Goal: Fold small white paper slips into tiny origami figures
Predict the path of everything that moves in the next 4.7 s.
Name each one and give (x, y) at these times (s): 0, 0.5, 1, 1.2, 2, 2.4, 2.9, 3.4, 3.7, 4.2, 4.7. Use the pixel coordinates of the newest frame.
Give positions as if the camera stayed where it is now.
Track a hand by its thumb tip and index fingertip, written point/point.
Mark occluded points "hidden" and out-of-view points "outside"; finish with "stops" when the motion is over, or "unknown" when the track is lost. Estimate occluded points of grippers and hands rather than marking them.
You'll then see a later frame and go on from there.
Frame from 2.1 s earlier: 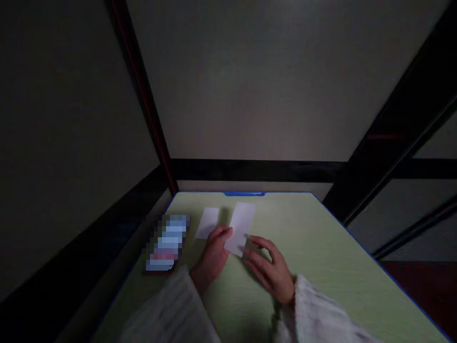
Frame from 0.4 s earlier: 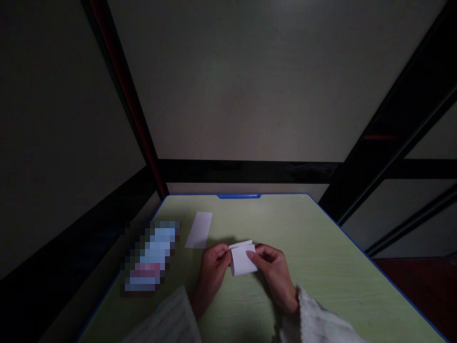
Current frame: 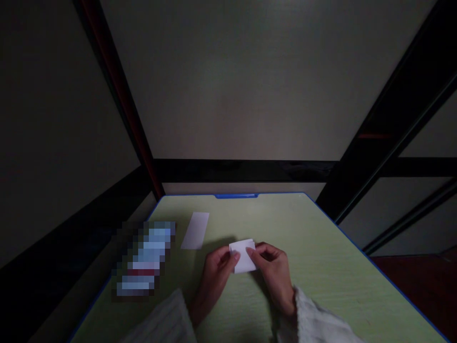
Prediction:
white paper slip: (243, 255) (244, 257) (244, 257) (243, 257) (245, 264) (241, 255) (244, 258) (241, 260) (241, 260) (240, 257) (243, 296)
left hand: (242, 254)/(244, 254) (245, 255)/(246, 254) (244, 255)/(246, 252) (244, 255)/(246, 252) (248, 263)/(247, 270) (242, 256)/(243, 260) (248, 260)/(249, 272) (239, 251)/(242, 267) (241, 253)/(241, 271) (240, 253)/(245, 262) (245, 272)/(240, 275)
right hand: (247, 249)/(252, 258) (248, 248)/(252, 259) (247, 248)/(252, 257) (248, 248)/(252, 257) (247, 250)/(254, 259) (243, 257)/(254, 243) (253, 246)/(253, 241) (248, 247)/(251, 258) (249, 248)/(250, 262) (248, 249)/(253, 265) (243, 266)/(255, 280)

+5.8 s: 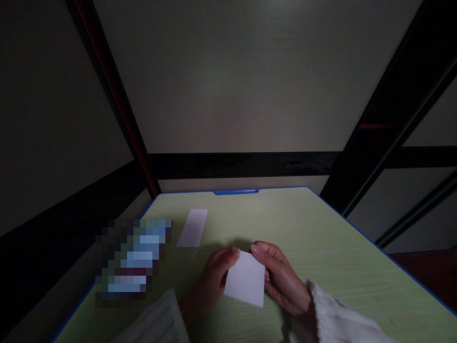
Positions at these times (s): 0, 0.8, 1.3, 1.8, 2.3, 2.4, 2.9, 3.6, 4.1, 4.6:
white paper slip: (246, 277) (229, 253) (232, 256) (234, 251) (244, 253) (245, 253) (246, 252) (245, 253) (243, 254) (240, 256)
left hand: (238, 249)/(238, 255) (228, 240)/(229, 250) (230, 242)/(233, 250) (235, 246)/(239, 251) (238, 248)/(248, 253) (240, 247)/(248, 250) (247, 253)/(249, 251) (245, 251)/(249, 251) (243, 253)/(244, 259) (236, 252)/(237, 242)
right hand: (252, 248)/(261, 267) (251, 249)/(259, 253) (244, 265)/(242, 265) (246, 256)/(249, 259) (251, 246)/(257, 255) (251, 245)/(258, 253) (253, 242)/(258, 253) (252, 242)/(257, 252) (245, 254)/(260, 234) (251, 262)/(241, 259)

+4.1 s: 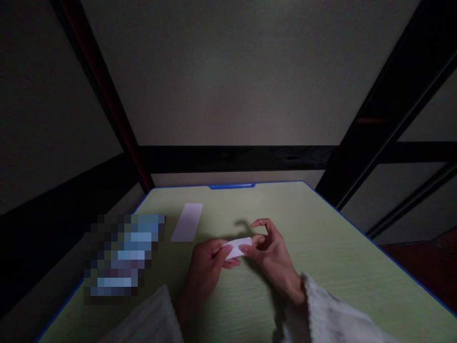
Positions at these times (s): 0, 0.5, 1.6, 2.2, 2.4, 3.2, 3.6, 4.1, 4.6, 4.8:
white paper slip: (238, 248) (234, 249) (246, 266) (242, 252) (238, 264) (227, 249) (234, 256) (242, 269) (245, 259) (243, 259)
left hand: (237, 246)/(239, 252) (231, 245)/(231, 235) unknown
right hand: (240, 247)/(255, 228) (245, 255)/(235, 252) (247, 250)/(254, 261) (246, 242)/(251, 256) (239, 252)/(243, 268) (245, 245)/(249, 264) (241, 247)/(249, 271) (248, 245)/(255, 268) (254, 242)/(258, 254) (254, 241)/(258, 247)

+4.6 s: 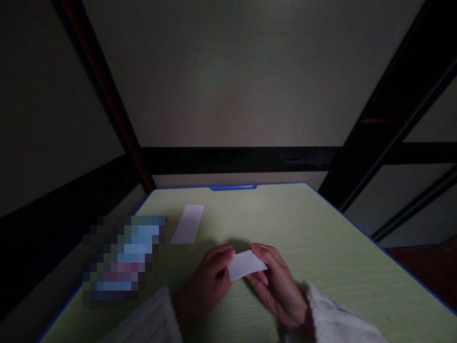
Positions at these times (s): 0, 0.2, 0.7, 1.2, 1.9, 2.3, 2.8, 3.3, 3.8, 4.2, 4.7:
white paper slip: (246, 264) (244, 263) (249, 254) (251, 249) (244, 247) (239, 247) (239, 250) (241, 259) (240, 260) (240, 272) (242, 274)
right hand: (255, 246)/(259, 258) (255, 245)/(259, 252) (246, 254)/(240, 243) (241, 251)/(250, 261) (244, 244)/(241, 251) (244, 242)/(244, 256) (244, 243)/(249, 262) (243, 253)/(248, 274) (241, 268)/(253, 275) (240, 270)/(249, 276) (241, 265)/(247, 276)

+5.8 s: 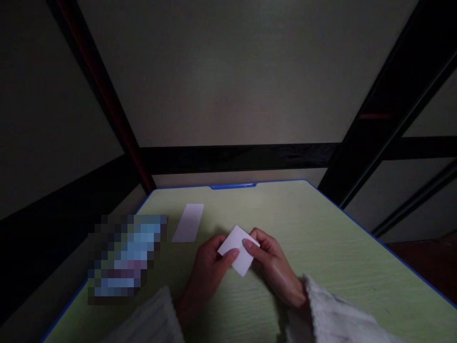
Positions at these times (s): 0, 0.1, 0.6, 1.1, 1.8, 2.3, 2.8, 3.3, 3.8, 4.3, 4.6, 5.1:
white paper slip: (239, 250) (238, 250) (237, 247) (238, 252) (239, 262) (238, 251) (233, 250) (239, 249) (239, 251) (242, 253) (233, 255) (234, 272)
left hand: (237, 248)/(234, 246) (238, 248)/(235, 251) (233, 246)/(236, 248) (227, 252)/(240, 256) (238, 252)/(224, 269) (231, 239)/(226, 264) (228, 238)/(226, 259) (236, 242)/(234, 262) (235, 245)/(231, 265) (238, 246)/(235, 263) (231, 240)/(224, 257) (237, 250)/(226, 262)
right hand: (245, 240)/(252, 252) (242, 242)/(250, 254) (240, 245)/(240, 252) (244, 239)/(244, 252) (241, 245)/(248, 260) (246, 234)/(251, 258) (241, 252)/(239, 237) (243, 239)/(251, 255) (242, 247)/(250, 258) (244, 246)/(255, 266) (239, 257)/(245, 269) (246, 288)/(241, 266)

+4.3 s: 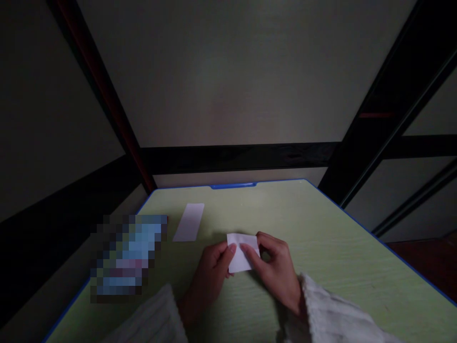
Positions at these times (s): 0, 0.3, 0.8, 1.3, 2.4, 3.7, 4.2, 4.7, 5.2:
white paper slip: (242, 252) (233, 253) (234, 270) (231, 272) (241, 251) (238, 245) (237, 244) (244, 253) (244, 254)
left hand: (238, 245)/(236, 262) (231, 239)/(224, 255) (237, 248)/(227, 261) (235, 249)/(225, 260) (238, 245)/(246, 249) (235, 244)/(238, 256) (234, 242)/(235, 254) (245, 254)/(246, 269) (246, 251)/(249, 265)
right hand: (244, 245)/(255, 265) (240, 255)/(245, 267) (246, 286)/(241, 264) (236, 289)/(229, 276) (242, 242)/(250, 249) (245, 238)/(245, 237) (250, 232)/(245, 240) (247, 234)/(246, 239) (244, 237)/(249, 252)

